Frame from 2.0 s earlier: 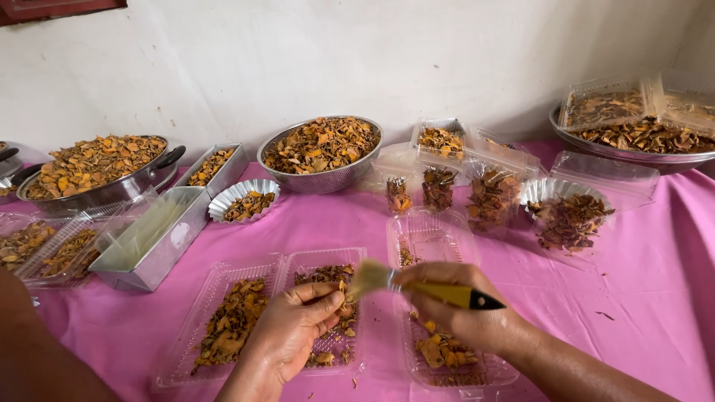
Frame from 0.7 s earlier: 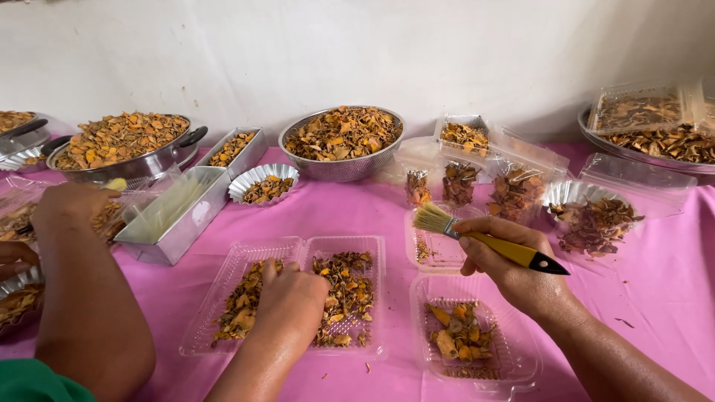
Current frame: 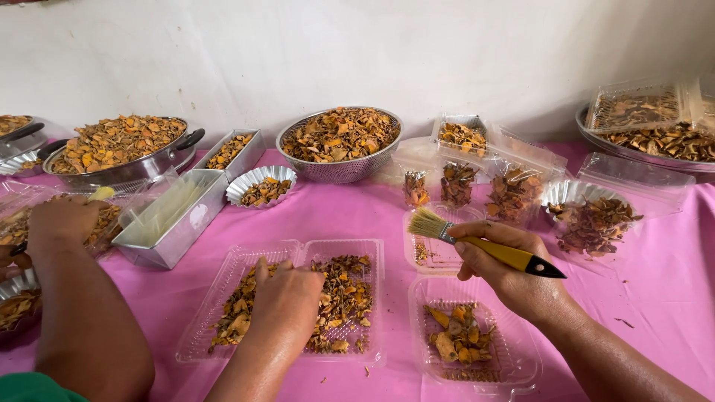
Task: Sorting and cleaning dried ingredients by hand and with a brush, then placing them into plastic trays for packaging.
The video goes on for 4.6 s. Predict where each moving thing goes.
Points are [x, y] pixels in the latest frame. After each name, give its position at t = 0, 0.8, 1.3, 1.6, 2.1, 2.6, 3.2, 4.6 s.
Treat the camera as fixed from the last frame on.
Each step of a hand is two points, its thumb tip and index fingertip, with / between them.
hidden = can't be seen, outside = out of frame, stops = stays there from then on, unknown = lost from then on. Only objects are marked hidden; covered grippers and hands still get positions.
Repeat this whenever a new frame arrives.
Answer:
yellow-handled paintbrush: [487, 247] [483, 249] [420, 266] [412, 294] [418, 297] [436, 262] [458, 240] [473, 248]
dried orange-brown slice: hidden hidden [334, 271] [330, 262] [334, 263] [341, 269] [362, 266] hidden
left hand: [315, 311]/[319, 298] [318, 294]/[331, 276] [340, 287]/[342, 261] [332, 278]/[327, 249] [333, 276]/[329, 252] [338, 286]/[328, 253] [357, 288]/[348, 253] [334, 317]/[353, 294]
right hand: [459, 246]/[448, 237] [455, 249]/[444, 240] [398, 272]/[383, 264] [392, 311]/[375, 305] [397, 315]/[378, 310] [416, 263]/[401, 254] [435, 245]/[423, 228] [446, 250]/[435, 236]

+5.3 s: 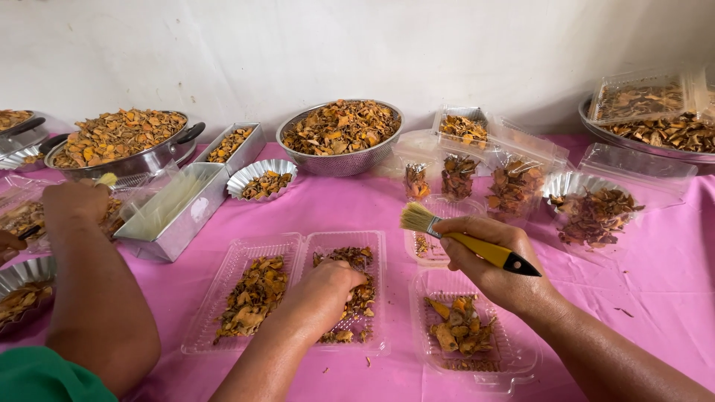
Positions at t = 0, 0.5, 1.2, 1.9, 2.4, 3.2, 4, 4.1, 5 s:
yellow-handled paintbrush: [471, 242] [468, 246] [444, 267] [410, 259] [399, 267] [397, 283] [400, 285] [406, 253] [503, 221]
dried orange-brown slice: hidden hidden [340, 272] [335, 269] [329, 270] [329, 269] [334, 265] [335, 266] [439, 303]
left hand: [324, 300]/[365, 282] [337, 299]/[354, 297] [344, 278]/[340, 267] [335, 283]/[343, 274] [337, 275]/[349, 265] [335, 275]/[341, 263] [337, 273]/[343, 267] [338, 277]/[345, 267] [441, 316]/[439, 307]
right hand: [444, 244]/[432, 230] [442, 247]/[428, 234] [420, 275]/[405, 264] [391, 269]/[376, 262] [381, 281]/[367, 279] [378, 300]/[363, 300] [384, 300]/[366, 300] [384, 261]/[374, 258] [476, 224]/[464, 217]

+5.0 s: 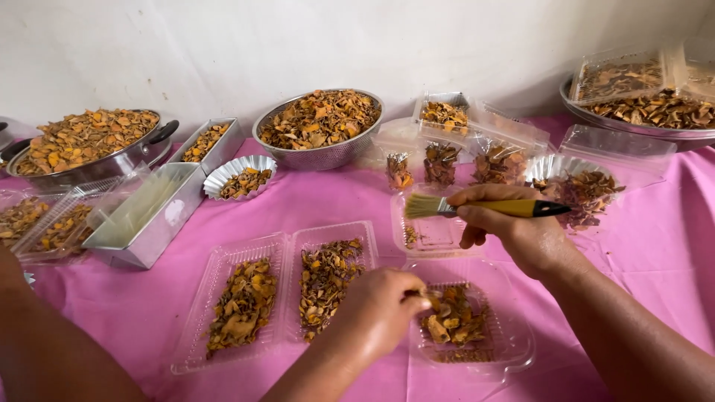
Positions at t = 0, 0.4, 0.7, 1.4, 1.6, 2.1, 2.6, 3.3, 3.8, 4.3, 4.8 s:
yellow-handled paintbrush: [487, 208] [479, 214] [484, 213] [478, 221] [476, 221] [475, 225] [441, 250] [492, 189] [489, 197] [487, 201] [481, 206]
dried orange-brown slice: hidden hidden hidden hidden hidden [322, 275] [332, 259] [417, 273] hidden hidden hidden
left hand: [429, 308]/[426, 299] [456, 323]/[432, 311] [343, 286]/[370, 278] [300, 314]/[316, 318] [312, 314]/[321, 312] [304, 285]/[323, 281] [329, 275]/[330, 249] [425, 285]/[422, 265] [437, 357]/[422, 348] [349, 298]/[352, 283] [320, 292]/[343, 290]
right hand: [460, 213]/[448, 206] [452, 220]/[442, 213] [459, 217]/[447, 210] [452, 225]/[441, 216] [450, 226]/[439, 217] [447, 230]/[440, 224] [413, 261]/[403, 256] [463, 187]/[458, 174] [460, 197]/[451, 186] [459, 200]/[450, 192] [453, 204]/[443, 196]

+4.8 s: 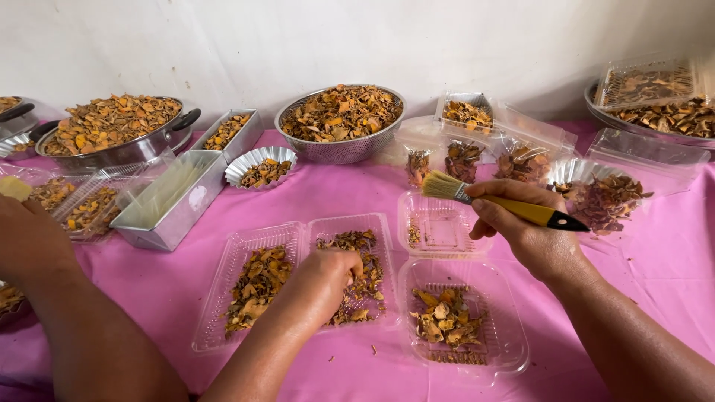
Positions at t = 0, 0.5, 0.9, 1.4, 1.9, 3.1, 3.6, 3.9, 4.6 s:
yellow-handled paintbrush: [505, 205] [467, 238] [426, 270] [414, 274] [408, 255] [470, 215] [465, 222] [464, 225] [425, 233]
dried orange-brown slice: hidden [351, 253] [348, 249] [336, 252] [334, 251] hidden hidden hidden hidden
left hand: [337, 284]/[360, 283] [344, 265]/[350, 256] [345, 257]/[346, 248] [337, 253]/[339, 245] [344, 257]/[343, 242] [410, 268]/[433, 273] [324, 266]/[334, 270] [331, 264]/[337, 258] [344, 259]/[340, 246]
right hand: [477, 202]/[466, 194] [441, 245]/[430, 239] [405, 284]/[388, 278] [391, 284]/[369, 279] [389, 265]/[372, 256] [447, 217]/[438, 205] [441, 224]/[430, 213] [438, 229]/[427, 218] [399, 237]/[388, 229]

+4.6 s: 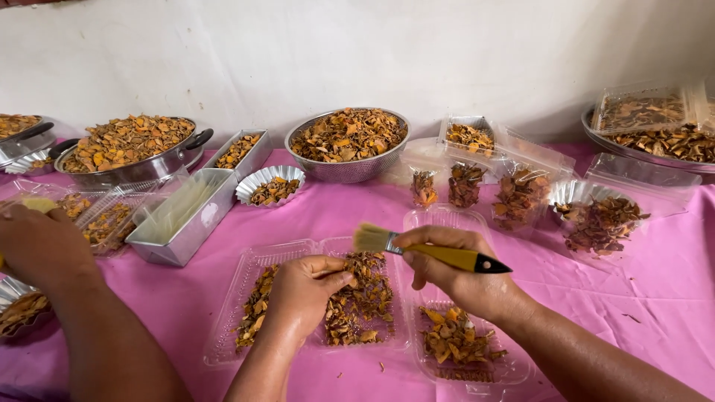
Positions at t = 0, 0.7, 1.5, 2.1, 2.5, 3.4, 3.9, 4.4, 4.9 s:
yellow-handled paintbrush: [432, 252] [436, 274] [492, 226] [485, 234] [482, 240] [473, 250] [472, 250] [471, 251] [462, 262]
dried orange-brown slice: [351, 276] [357, 275] [424, 297] hidden hidden hidden hidden hidden hidden
left hand: [353, 277]/[348, 264] [362, 282]/[363, 268] [430, 304]/[431, 291] [413, 297]/[415, 296] [355, 281]/[364, 273] [339, 306]/[354, 292] [322, 312]/[345, 305] [338, 311]/[337, 318] [332, 279]/[339, 265]
right hand: [407, 257]/[396, 248] [421, 283]/[402, 274] [465, 224]/[454, 215] [460, 234]/[450, 225] [454, 240]/[446, 232] [448, 252]/[440, 244] [446, 252]/[436, 241] [445, 253]/[435, 242] [437, 266]/[425, 261]

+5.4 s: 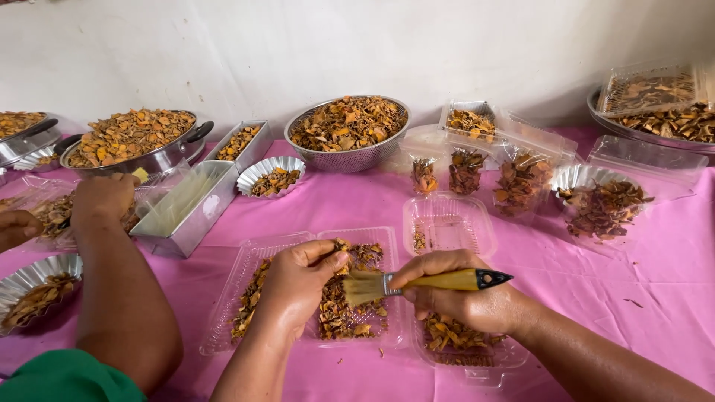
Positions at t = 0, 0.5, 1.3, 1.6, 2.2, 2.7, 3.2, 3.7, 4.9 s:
yellow-handled paintbrush: [428, 283] [427, 277] [434, 260] [473, 232] [489, 215] [487, 219] [481, 224] [478, 229] [435, 254]
dried orange-brown slice: [342, 248] [343, 259] [349, 258] [359, 251] hidden hidden hidden hidden hidden
left hand: [348, 256]/[347, 243] [350, 267]/[348, 251] [357, 267]/[357, 254] [363, 264]/[364, 250] [463, 316]/[455, 317] [429, 300]/[467, 289] [377, 323]/[381, 283] [365, 320]/[373, 311] [355, 269]/[357, 255]
right hand: [407, 295]/[390, 289] [409, 290]/[390, 288] [417, 277]/[399, 267] [450, 241]/[437, 234] [461, 219]/[451, 209] [461, 221]/[450, 212] [455, 228]/[445, 218] [451, 232]/[441, 220] [416, 264]/[401, 257]

